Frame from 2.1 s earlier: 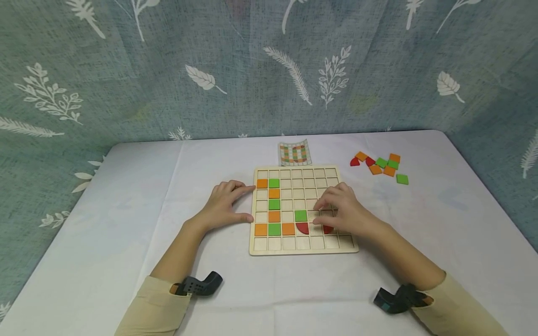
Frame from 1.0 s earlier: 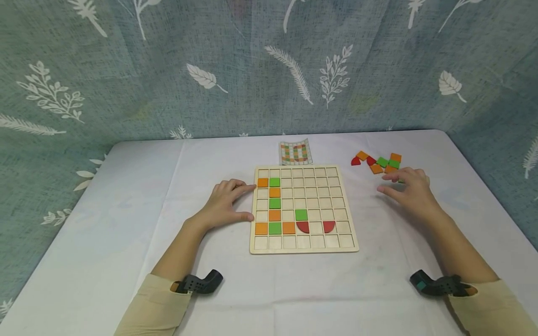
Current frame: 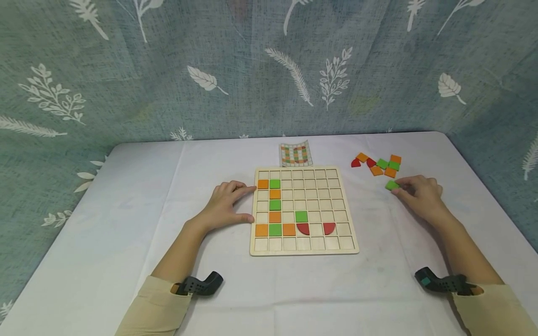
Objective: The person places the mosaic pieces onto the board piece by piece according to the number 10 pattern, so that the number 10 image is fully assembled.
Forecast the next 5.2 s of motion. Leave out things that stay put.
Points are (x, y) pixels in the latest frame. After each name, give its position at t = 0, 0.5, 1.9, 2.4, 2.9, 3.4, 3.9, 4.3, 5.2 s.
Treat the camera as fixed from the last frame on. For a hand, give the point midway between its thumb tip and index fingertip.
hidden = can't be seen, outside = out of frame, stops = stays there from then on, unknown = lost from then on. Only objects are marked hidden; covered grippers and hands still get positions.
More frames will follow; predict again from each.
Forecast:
green square tile: (392, 186) (375, 190) (328, 215) stops
orange square tile: (377, 171) (377, 171) (377, 171) (377, 171) (377, 171) (377, 171) (373, 172) (365, 177) (341, 198)
right hand: (385, 186) (367, 192) (319, 216) (319, 212) (336, 192) (358, 175) (365, 173) (358, 179) (332, 200)

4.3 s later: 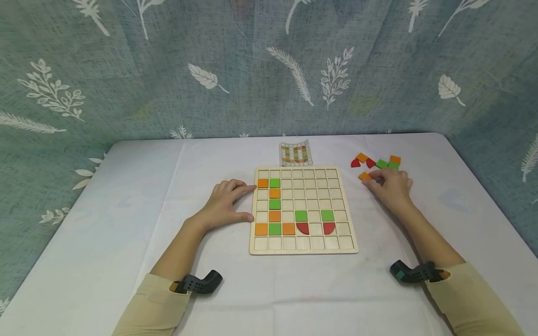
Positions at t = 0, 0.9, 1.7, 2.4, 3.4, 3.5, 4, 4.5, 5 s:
orange square tile: (365, 177) (341, 198) (317, 226) stops
right hand: (358, 179) (332, 200) (308, 228) (312, 220) (309, 227) (308, 229) (314, 217) (342, 191) (369, 174)

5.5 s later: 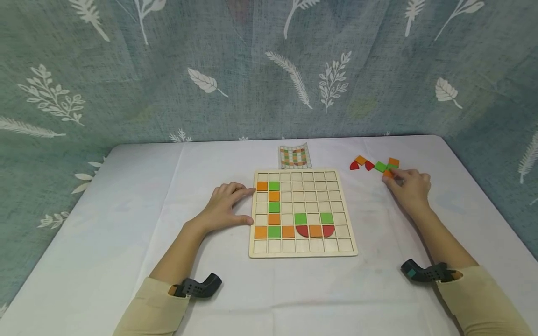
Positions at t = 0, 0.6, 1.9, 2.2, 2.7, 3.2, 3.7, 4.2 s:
orange square tile: (388, 175) (383, 178) (308, 194) (303, 203) (300, 207) stops
right hand: (378, 174) (371, 179) (294, 195) (289, 202) (286, 206) (297, 192) (332, 168) (364, 160)

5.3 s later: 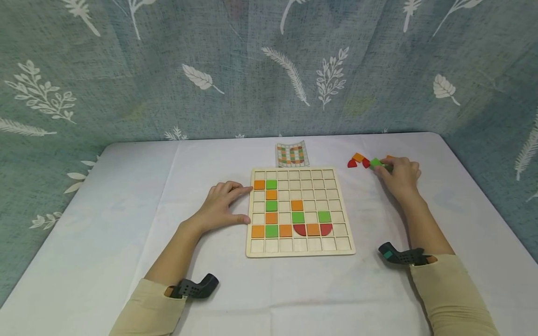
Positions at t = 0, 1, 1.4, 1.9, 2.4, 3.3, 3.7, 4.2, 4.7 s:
green square tile: (376, 163) (314, 182) (297, 192) stops
right hand: (368, 163) (306, 182) (289, 192) (287, 193) (290, 190) (338, 161) (342, 164) (342, 166) (337, 168)

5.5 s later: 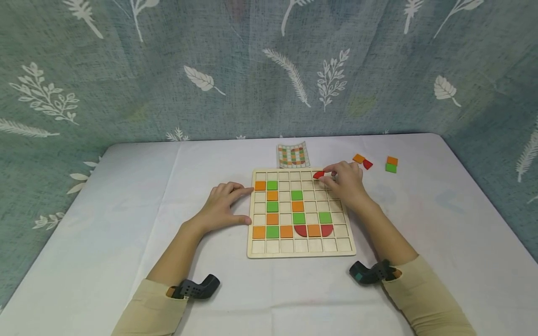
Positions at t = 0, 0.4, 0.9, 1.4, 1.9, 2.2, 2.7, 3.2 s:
red quarter-circle tile: (319, 175) (304, 179) (296, 184) stops
right hand: (311, 175) (296, 180) (288, 183) (290, 182) (302, 172) (313, 166) (346, 157) (347, 159)

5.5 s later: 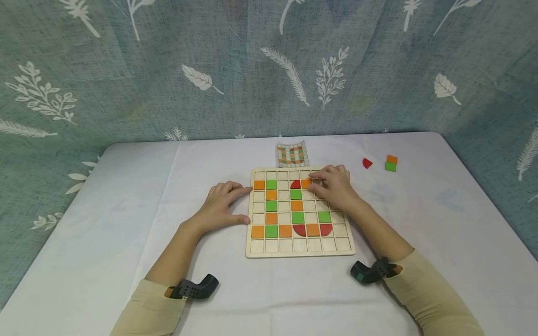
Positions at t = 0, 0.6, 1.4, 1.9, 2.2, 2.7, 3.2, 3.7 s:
red quarter-circle tile: (367, 163) (367, 163) (367, 163) (362, 167) (363, 166) (360, 166) (362, 165) (347, 167)
right hand: (298, 181) (328, 162) (354, 163) (351, 166) (350, 165) (351, 165) (348, 164) (333, 167)

